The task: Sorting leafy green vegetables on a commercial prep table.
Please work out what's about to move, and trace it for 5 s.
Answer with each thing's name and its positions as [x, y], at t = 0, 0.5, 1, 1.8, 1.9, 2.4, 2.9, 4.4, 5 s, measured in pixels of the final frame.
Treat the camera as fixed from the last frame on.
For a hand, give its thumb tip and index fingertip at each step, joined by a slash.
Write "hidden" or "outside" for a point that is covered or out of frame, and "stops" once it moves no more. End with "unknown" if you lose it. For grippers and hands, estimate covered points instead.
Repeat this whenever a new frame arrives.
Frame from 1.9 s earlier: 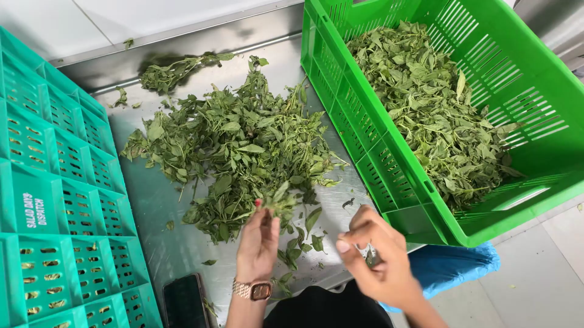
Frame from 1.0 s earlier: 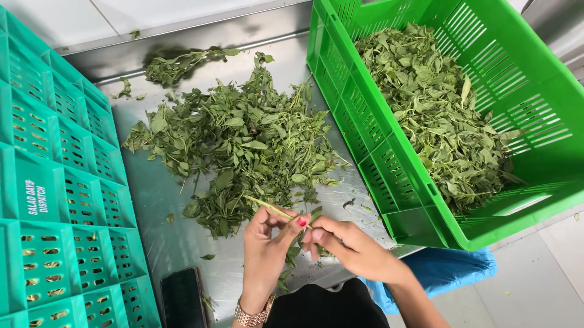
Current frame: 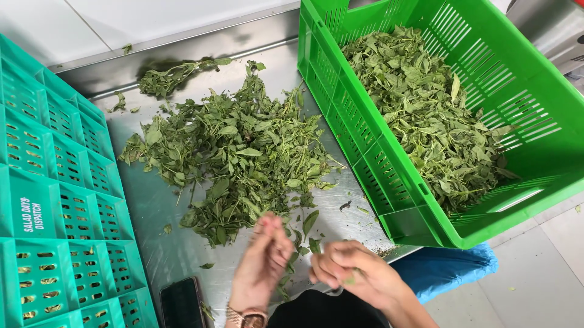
leafy green sprig: [274, 228] [302, 240] [328, 252] hidden hidden hidden hidden hidden hidden
leafy green sprig: hidden hidden hidden [238, 198] [239, 193] [297, 218] [301, 235] [277, 244] [294, 226]
left hand: [268, 224]/[271, 219] [302, 246]/[305, 237] [317, 254]/[318, 225] [232, 216]/[231, 208] [228, 210]/[227, 203] [273, 227]/[277, 214] [292, 249]/[283, 200] [268, 237]/[268, 225] [295, 238]/[292, 231]
right hand: [336, 251]/[344, 273] [422, 191]/[437, 174] [340, 248]/[337, 245] [397, 285]/[398, 260] [383, 286]/[380, 262] [319, 227]/[309, 206] [318, 231]/[312, 220] [403, 287]/[390, 258] [298, 257]/[297, 242]

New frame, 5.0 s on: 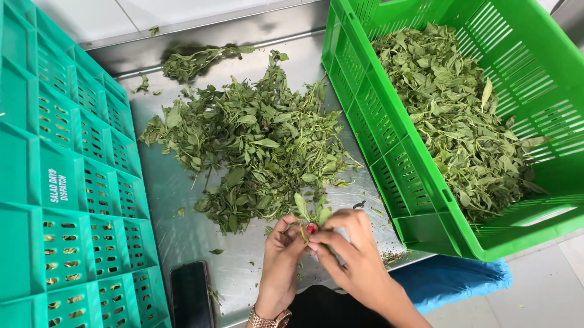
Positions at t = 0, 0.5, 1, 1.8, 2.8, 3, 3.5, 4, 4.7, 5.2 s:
leafy green sprig: [308, 219] [337, 233] [318, 243] [307, 226] [314, 234] [302, 235] [330, 248] hidden hidden hidden
leafy green sprig: hidden hidden hidden hidden hidden hidden hidden hidden [230, 168] [302, 209]
left hand: [308, 231]/[305, 224] [288, 221]/[266, 205] [312, 223]/[316, 228] [301, 218]/[302, 224] [336, 271]/[351, 260] [296, 233]/[304, 233] [325, 250]/[329, 220] [238, 197]/[241, 191] [222, 165]/[223, 158] [298, 210]/[303, 204]
right hand: [311, 250]/[311, 235] [342, 235]/[340, 233] [323, 239]/[319, 246] [308, 238]/[303, 234] [320, 235]/[319, 231] [389, 206]/[382, 208] [343, 254]/[340, 240] [413, 299]/[410, 296] [379, 280]/[377, 263] [310, 225]/[318, 203]

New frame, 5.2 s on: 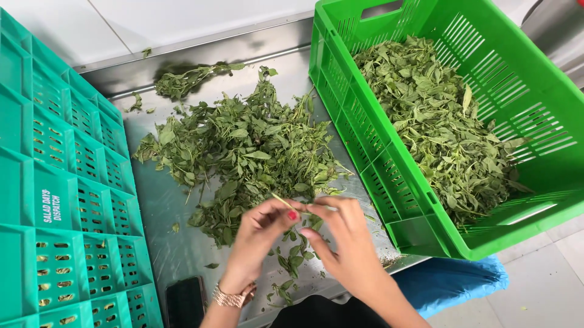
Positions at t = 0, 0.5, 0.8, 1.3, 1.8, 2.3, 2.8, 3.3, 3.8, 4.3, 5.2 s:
leafy green sprig: [297, 215] [317, 245] [313, 211] [334, 222] hidden hidden hidden hidden hidden hidden hidden
large leafy sprig with thick stem: hidden hidden hidden hidden hidden [229, 132] [267, 131] [317, 204] [303, 205] [301, 213] [301, 218]
left hand: [294, 216]/[299, 211] [304, 240]/[318, 230] [300, 225]/[308, 210] [321, 236]/[312, 235] [244, 180]/[252, 168] [235, 143]/[228, 133] [257, 153]/[255, 137] [297, 212]/[301, 167] [284, 206]/[290, 197] [285, 213]/[288, 201] [283, 218]/[286, 218]
right hand: [306, 230]/[312, 208] [317, 234]/[314, 241] [353, 236]/[346, 232] [347, 228]/[354, 211] [396, 303]/[394, 288] [385, 298]/[384, 283] [356, 277]/[351, 265] [315, 213]/[320, 190] [314, 222]/[325, 198] [334, 225]/[332, 207] [336, 235]/[339, 223]

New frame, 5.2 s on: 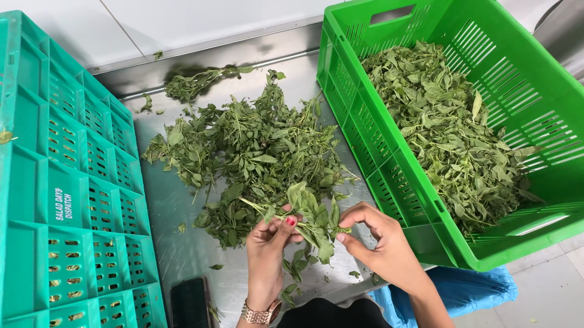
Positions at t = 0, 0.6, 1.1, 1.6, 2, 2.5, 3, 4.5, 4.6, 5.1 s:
large leafy sprig with thick stem: [306, 221] [325, 220] [265, 215] [288, 215] [324, 254] [317, 257] [318, 251] [310, 287] [305, 291] [315, 261]
left hand: [288, 221]/[291, 221] [310, 220]/[312, 208] [253, 207]/[258, 203] [271, 216]/[278, 212] [320, 253]/[317, 241] [322, 265]/[315, 248] [310, 263]/[310, 255] [315, 255]/[315, 261] [317, 255]/[315, 260] [305, 239]/[312, 245]
right hand: [341, 240]/[344, 227] [355, 241]/[371, 243] [431, 250]/[449, 263] [423, 317]/[421, 313] [368, 260]/[367, 249] [343, 244]/[342, 249] [343, 260]/[348, 261] [332, 282]/[324, 275] [332, 287]/[326, 276] [349, 227]/[344, 229]

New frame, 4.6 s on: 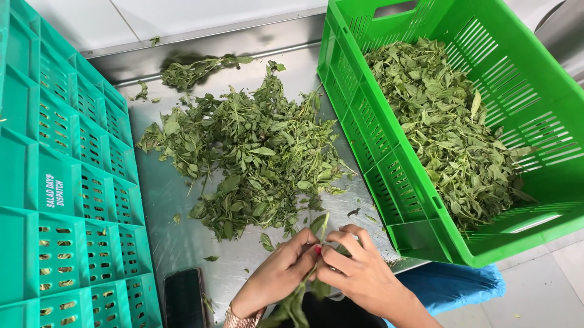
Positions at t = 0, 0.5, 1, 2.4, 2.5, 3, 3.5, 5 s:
large leafy sprig with thick stem: [303, 284] [313, 255] [315, 263] [294, 249] [296, 247] [296, 248] [305, 233] [304, 262]
left hand: [316, 248]/[313, 253] [304, 232]/[311, 239] [306, 236]/[319, 239] [272, 223]/[284, 207] [272, 225]/[282, 209] [272, 226]/[281, 208] [283, 233]/[289, 229] [304, 228]/[309, 240]
right hand: [330, 280]/[325, 270] [349, 222]/[344, 223] [315, 253]/[312, 256] [355, 237]/[341, 223] [342, 246]/[326, 236] [319, 261]/[321, 250] [355, 219]/[348, 222] [316, 255]/[313, 249]

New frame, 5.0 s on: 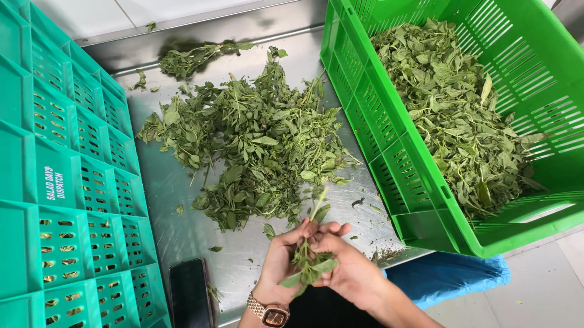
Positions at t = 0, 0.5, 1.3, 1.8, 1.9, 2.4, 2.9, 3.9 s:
large leafy sprig with thick stem: [307, 253] [306, 254] [320, 252] [284, 199] [271, 190] [295, 196] [351, 228] hidden
left hand: [306, 219]/[311, 231] [297, 217]/[316, 218] [310, 230]/[321, 216] [306, 228]/[301, 225] [278, 213]/[284, 214] [296, 221]/[313, 222] [319, 239]/[326, 224] [312, 238]/[309, 239]
right hand: [318, 246]/[316, 240] [319, 247]/[314, 235] [323, 239]/[314, 235] [326, 250]/[313, 259] [336, 266]/[337, 285] [465, 172]/[473, 155] [351, 237]/[356, 235] [320, 235]/[324, 228]

